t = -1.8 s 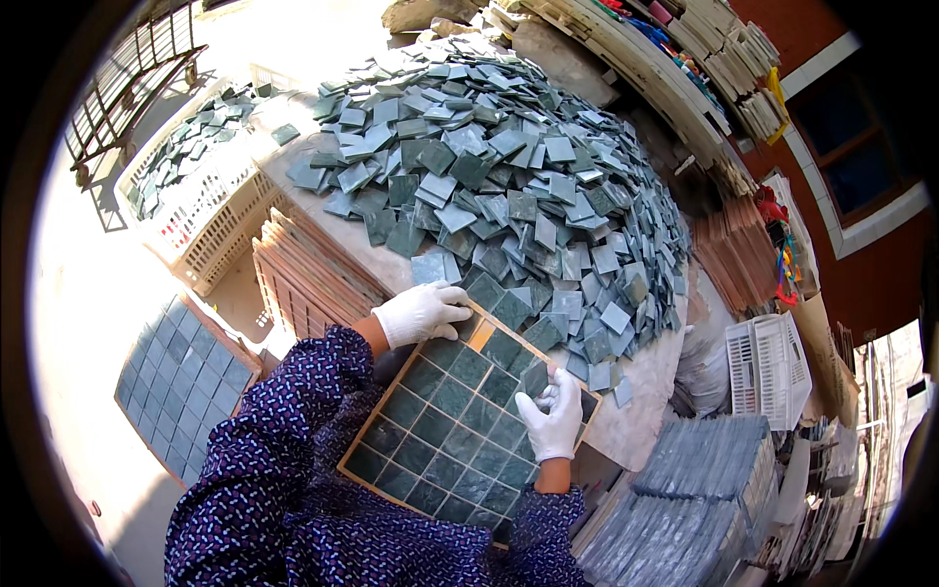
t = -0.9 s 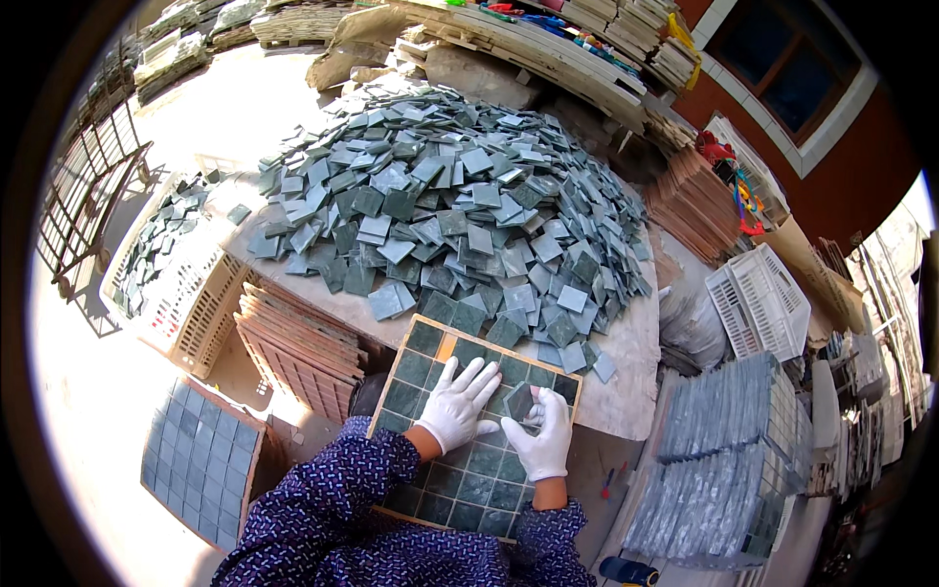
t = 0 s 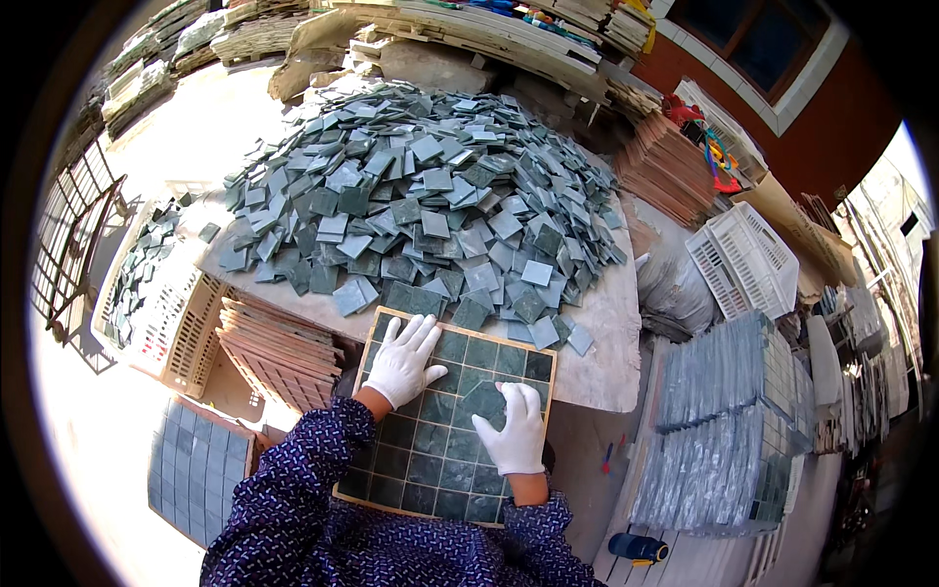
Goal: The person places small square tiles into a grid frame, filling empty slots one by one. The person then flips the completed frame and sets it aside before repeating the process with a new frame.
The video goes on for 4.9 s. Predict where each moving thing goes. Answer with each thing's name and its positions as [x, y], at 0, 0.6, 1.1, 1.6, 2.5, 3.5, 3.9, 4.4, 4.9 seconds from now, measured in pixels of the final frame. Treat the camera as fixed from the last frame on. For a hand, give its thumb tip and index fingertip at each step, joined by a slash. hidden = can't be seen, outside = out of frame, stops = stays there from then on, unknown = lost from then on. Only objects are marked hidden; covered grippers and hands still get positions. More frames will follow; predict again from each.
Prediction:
left hand: [446, 371]/[440, 333] [170, 268]/[176, 263] [393, 319]/[377, 277] [414, 355]/[407, 308] [394, 477]/[394, 434] [270, 421]/[307, 405] [335, 452]/[328, 421] [388, 492]/[383, 445] [320, 433]/[308, 404]
right hand: [480, 419]/[503, 386] [472, 433]/[485, 403] [453, 344]/[460, 308] [470, 394]/[501, 352] [417, 489]/[432, 437] [343, 509]/[321, 470] [497, 465]/[511, 424] [513, 502]/[541, 465] [396, 504]/[391, 459]

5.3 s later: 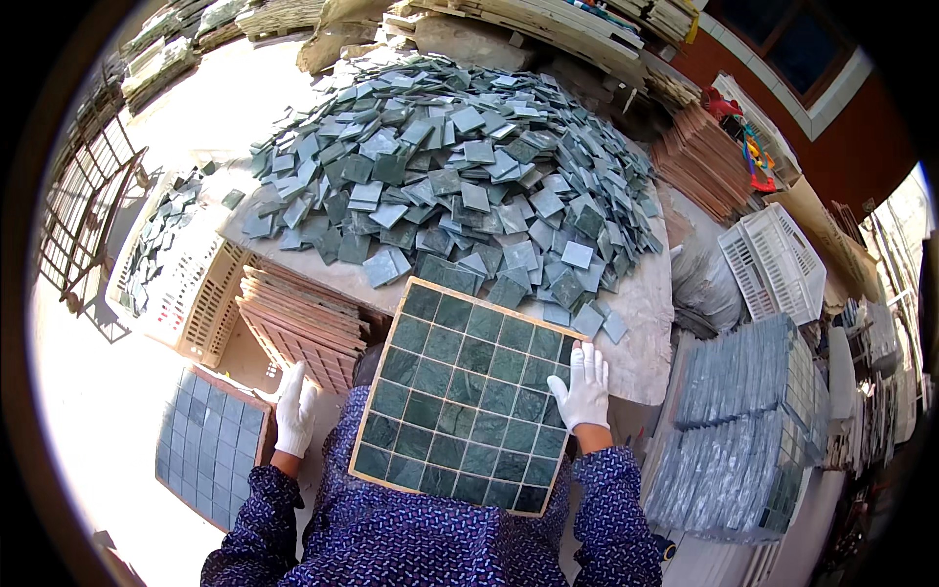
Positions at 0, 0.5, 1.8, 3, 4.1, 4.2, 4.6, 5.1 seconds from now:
reddish-orange plastic grid frame: [296, 354] [296, 354] [305, 353] [284, 320] [472, 407] [475, 399] stops
left hand: [309, 386]/[300, 363] [333, 343]/[315, 315] [309, 344]/[307, 346] [120, 256]/[118, 243] [360, 428]/[361, 420] [367, 419]/[364, 413] [375, 373]/[375, 362] [404, 371]/[413, 360]
right hand: [544, 380]/[573, 344] [393, 372]/[407, 322] [390, 482]/[372, 458] [506, 312]/[414, 330] [566, 432]/[559, 439] [568, 425]/[564, 437] [561, 418]/[563, 426] [551, 420]/[542, 409]

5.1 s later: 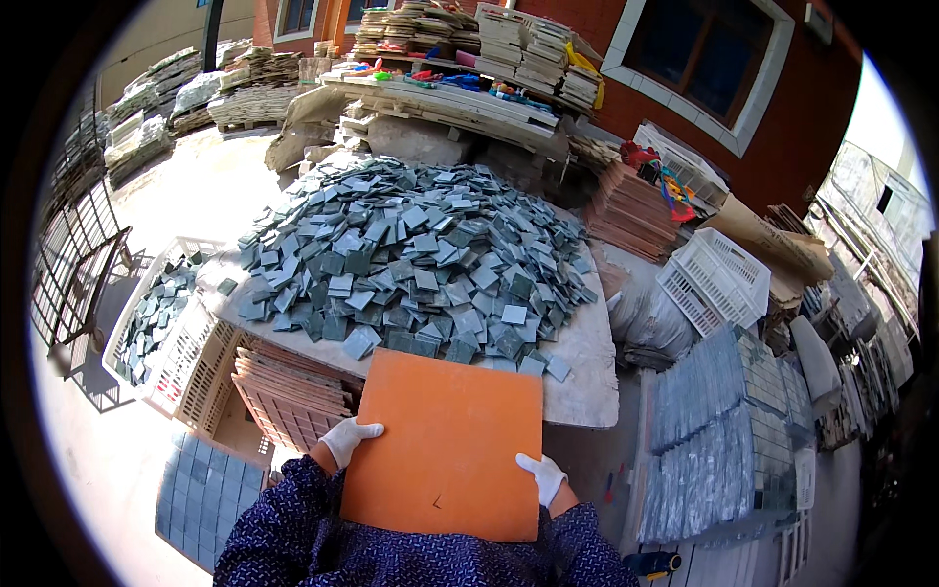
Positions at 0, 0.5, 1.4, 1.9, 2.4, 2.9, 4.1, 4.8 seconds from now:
yellow plastic grid frame: hidden [478, 401] [438, 445] [436, 447] [439, 444] [470, 328] [454, 248] [454, 248]
reddish-orange plastic grid frame: [446, 443] [479, 419] [431, 454] [434, 451] [438, 449] stops
left hand: [383, 429]/[390, 422] [360, 388]/[370, 366] [387, 367]/[392, 350] [386, 394]/[392, 372] [343, 453]/[346, 431] [344, 317]/[358, 289] [466, 414]/[458, 366] [467, 479]/[466, 431]
right hand: [519, 459]/[510, 453] [566, 416]/[567, 398] [513, 387]/[511, 373] [506, 417]/[511, 396] [521, 486]/[531, 460] [587, 370]/[591, 343] [485, 413]/[503, 376] [476, 449]/[483, 407]

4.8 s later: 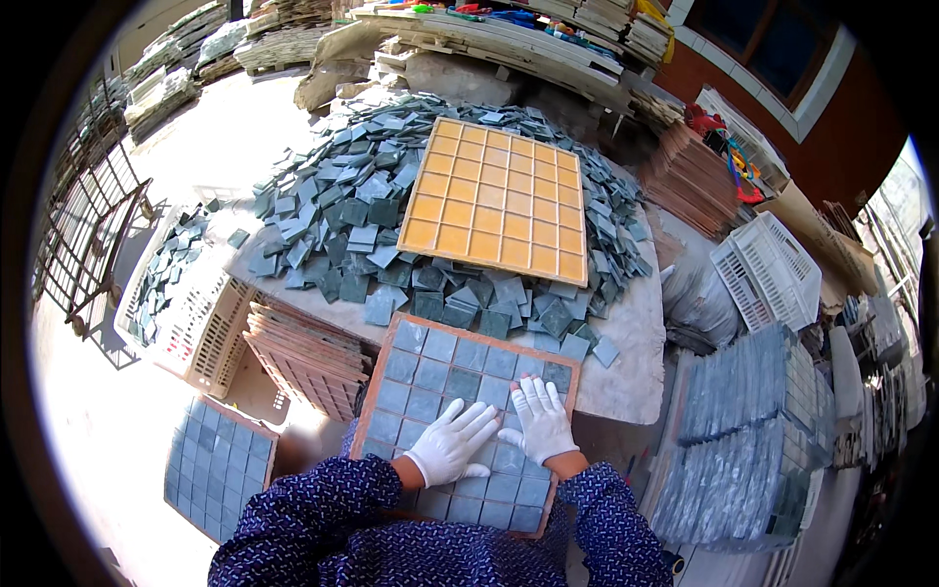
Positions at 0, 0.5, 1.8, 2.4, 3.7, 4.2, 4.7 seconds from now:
reddish-orange plastic grid frame: [464, 426] [464, 426] [464, 426] [464, 426] [464, 426] [462, 428] [428, 420]
left hand: [489, 466]/[494, 413] [472, 398]/[451, 342] [427, 360]/[411, 316] [415, 509]/[411, 455] [377, 493]/[374, 445] [361, 422]/[362, 425] [344, 447]/[352, 446]
right hand: [502, 431]/[515, 385] [526, 422]/[553, 389] [473, 465]/[486, 423] [483, 522]/[483, 488] [567, 491]/[580, 471] [551, 477]/[544, 485] [549, 457]/[556, 460]

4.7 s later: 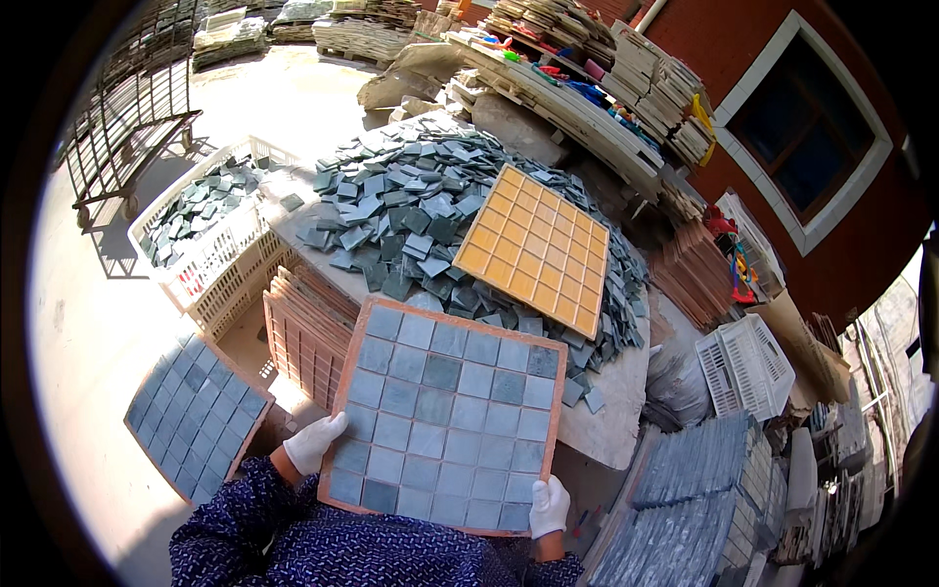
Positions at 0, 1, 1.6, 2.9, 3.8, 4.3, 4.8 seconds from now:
yellow plastic grid frame: [537, 249] [537, 249] [537, 249] [537, 249] [523, 278] [458, 464] [453, 445]
reddish-orange plastic grid frame: [448, 418] [197, 419] [200, 424] [194, 413] [188, 405] stops
left hand: [351, 425]/[355, 427] [162, 477]/[171, 465] [156, 467]/[171, 483] [242, 469]/[215, 422] [287, 365]/[297, 350] [372, 450]/[380, 439] [407, 369]/[398, 327]
right hand: [536, 478]/[536, 487] [481, 439]/[481, 433] [475, 457]/[479, 449] [466, 471]/[472, 460] [548, 348]/[546, 339] [502, 568]/[506, 549] [535, 466]/[548, 454]

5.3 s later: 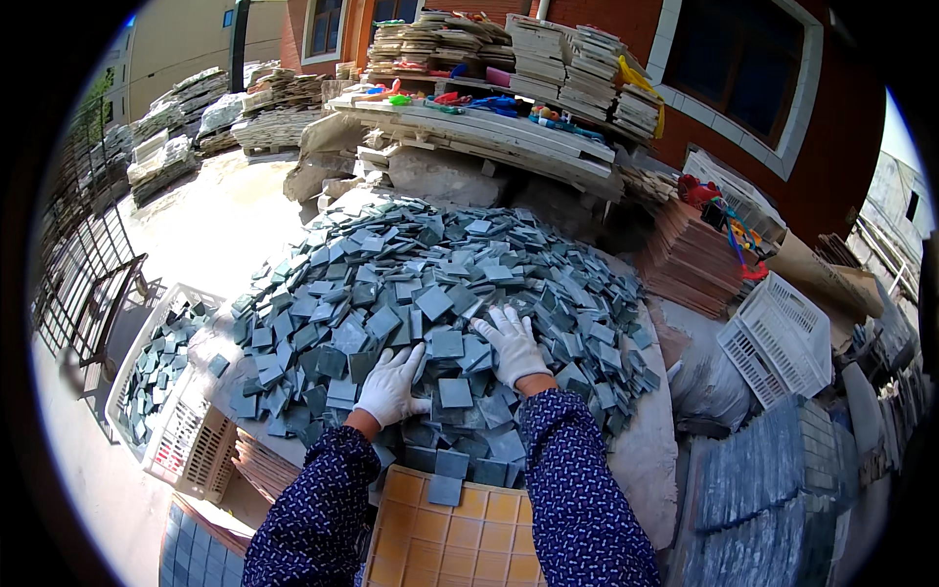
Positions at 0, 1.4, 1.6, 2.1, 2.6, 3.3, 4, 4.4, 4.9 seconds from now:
bunch of loose blue-green square tiles: [455, 393] [473, 525] [479, 530] [467, 537] stops
green square stone tile: hidden hidden hidden [517, 582] [525, 579] outside outside hidden hidden
green square stone tile: hidden hidden hidden outside outside outside outside outside [482, 585]
left hand: [428, 406]/[418, 342] [468, 579]/[464, 533] [486, 511]/[482, 467] outside/[406, 577] outside/[427, 581] outside outside outside outside
right hand: [500, 351]/[474, 320] [473, 586]/[486, 543] [496, 500]/[505, 468] outside/[548, 579] [527, 585]/[537, 573] outside outside outside outside

